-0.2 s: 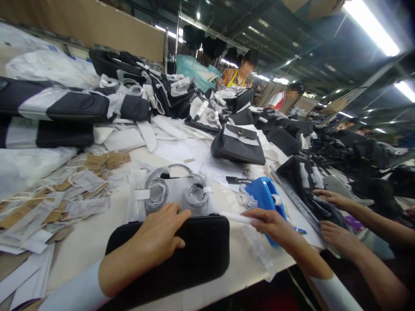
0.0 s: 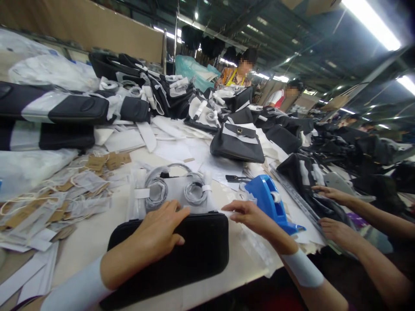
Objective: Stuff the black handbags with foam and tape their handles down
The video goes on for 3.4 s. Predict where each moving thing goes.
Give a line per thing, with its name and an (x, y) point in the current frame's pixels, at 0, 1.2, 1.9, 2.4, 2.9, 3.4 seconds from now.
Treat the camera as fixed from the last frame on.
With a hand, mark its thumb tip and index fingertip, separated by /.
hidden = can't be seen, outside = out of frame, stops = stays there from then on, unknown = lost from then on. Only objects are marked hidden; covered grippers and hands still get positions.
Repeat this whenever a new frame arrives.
black handbag with wrapped handles: (172, 242) (180, 245) (173, 243) (174, 236) (174, 235) (170, 232)
left hand: (179, 239)/(188, 222) (182, 245)/(185, 227) (182, 218)/(180, 220) (171, 221)/(179, 210) (183, 178)/(184, 179) (184, 178)/(181, 178)
right hand: (230, 218)/(222, 213) (215, 216)/(213, 202) (225, 218)/(215, 202) (184, 231)/(172, 213) (183, 234)/(167, 226) outside

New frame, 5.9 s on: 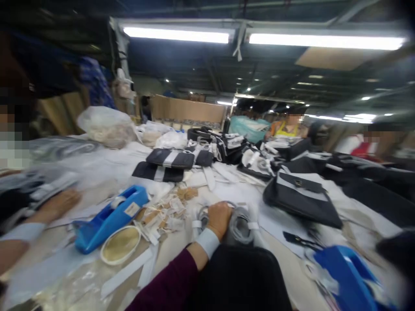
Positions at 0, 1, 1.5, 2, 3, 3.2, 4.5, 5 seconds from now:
black handbag with wrapped handles: (237, 272) (233, 272) (231, 272) (232, 277) (232, 284) (230, 283) hidden (233, 281)
translucent white wrapping strip: hidden hidden outside outside (232, 212) (230, 214) (237, 244) (236, 277)

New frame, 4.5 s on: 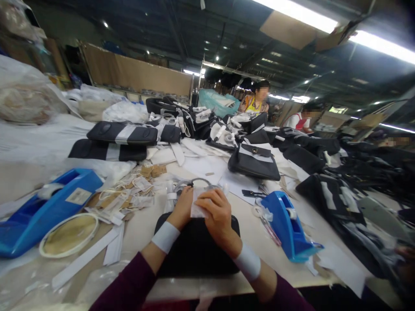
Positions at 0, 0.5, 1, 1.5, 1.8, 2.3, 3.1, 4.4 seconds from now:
translucent white wrapping strip: (198, 204) (200, 230) (202, 237) (202, 243) (202, 249) (199, 301) (202, 249) (200, 236)
right hand: (204, 202)/(194, 205) (205, 242)/(197, 248) (199, 264)/(194, 253) (224, 294)/(208, 281) (221, 303)/(210, 303) outside (207, 253)/(198, 262) (200, 214)/(201, 219)

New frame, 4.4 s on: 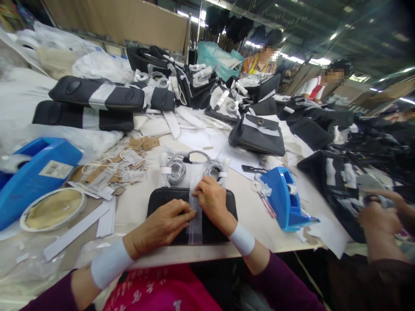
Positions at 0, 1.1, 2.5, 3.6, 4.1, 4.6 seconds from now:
black handbag with wrapped handles: (193, 207) (194, 205) (192, 207) (191, 210) (197, 212) (189, 198)
piece of clear tape: hidden (311, 206) (194, 193) hidden hidden hidden
left hand: (186, 222)/(198, 215) (189, 223)/(206, 212) (193, 225)/(202, 211) (193, 224)/(204, 214) (192, 227)/(201, 213) (185, 215)/(202, 208)
right hand: (196, 190)/(197, 195) (314, 208)/(309, 202) (193, 188)/(195, 189) unknown

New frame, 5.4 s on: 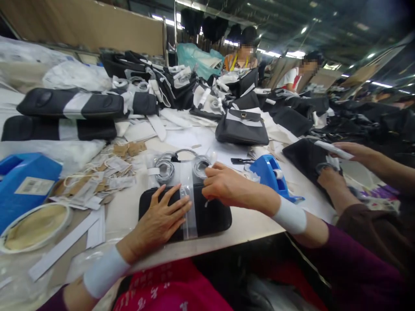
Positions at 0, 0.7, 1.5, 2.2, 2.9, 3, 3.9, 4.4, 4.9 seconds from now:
black handbag with wrapped handles: (185, 203) (185, 202) (185, 201) (184, 203) (182, 213) (183, 213) (180, 195) stops
translucent white wrapping strip: (189, 207) (190, 212) (188, 205) (187, 205) (185, 215) (185, 215) (181, 185) stops
piece of clear tape: (207, 200) (184, 189) hidden hidden hidden hidden hidden hidden hidden
left hand: (185, 218)/(195, 206) (184, 216)/(194, 205) (183, 215)/(193, 204) (153, 193)/(146, 182) (157, 215)/(180, 193) (160, 217)/(185, 197) (114, 220)/(110, 204) (102, 163)/(108, 158) (121, 144)/(127, 143)
right hand: (209, 196)/(214, 202) (177, 183)/(183, 184) (195, 149)/(193, 144) (215, 176)/(213, 169) (203, 212)/(181, 205) (201, 221)/(181, 221) (221, 160)/(221, 159) (188, 140)/(185, 139) (186, 142)/(183, 141)

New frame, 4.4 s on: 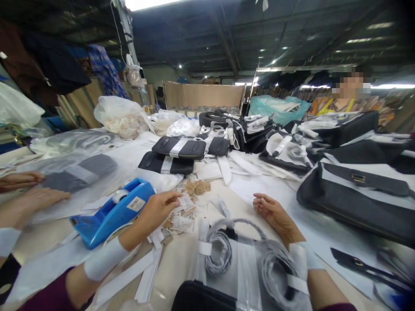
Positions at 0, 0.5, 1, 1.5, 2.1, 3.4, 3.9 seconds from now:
paper hang tag with string: hidden hidden (184, 199) (187, 192) (249, 173) (295, 189) (325, 212)
left hand: (179, 204)/(184, 198) (195, 182)/(199, 182) (178, 195)/(182, 194) (182, 182)/(181, 182) (250, 166)/(247, 163) (326, 161)/(298, 160) (312, 150)/(301, 149)
right hand: (262, 198)/(257, 194) (258, 200)/(253, 195) (258, 200)/(253, 196) (259, 201)/(254, 195) (275, 185)/(272, 172) (296, 184)/(287, 172) (304, 182)/(287, 166)

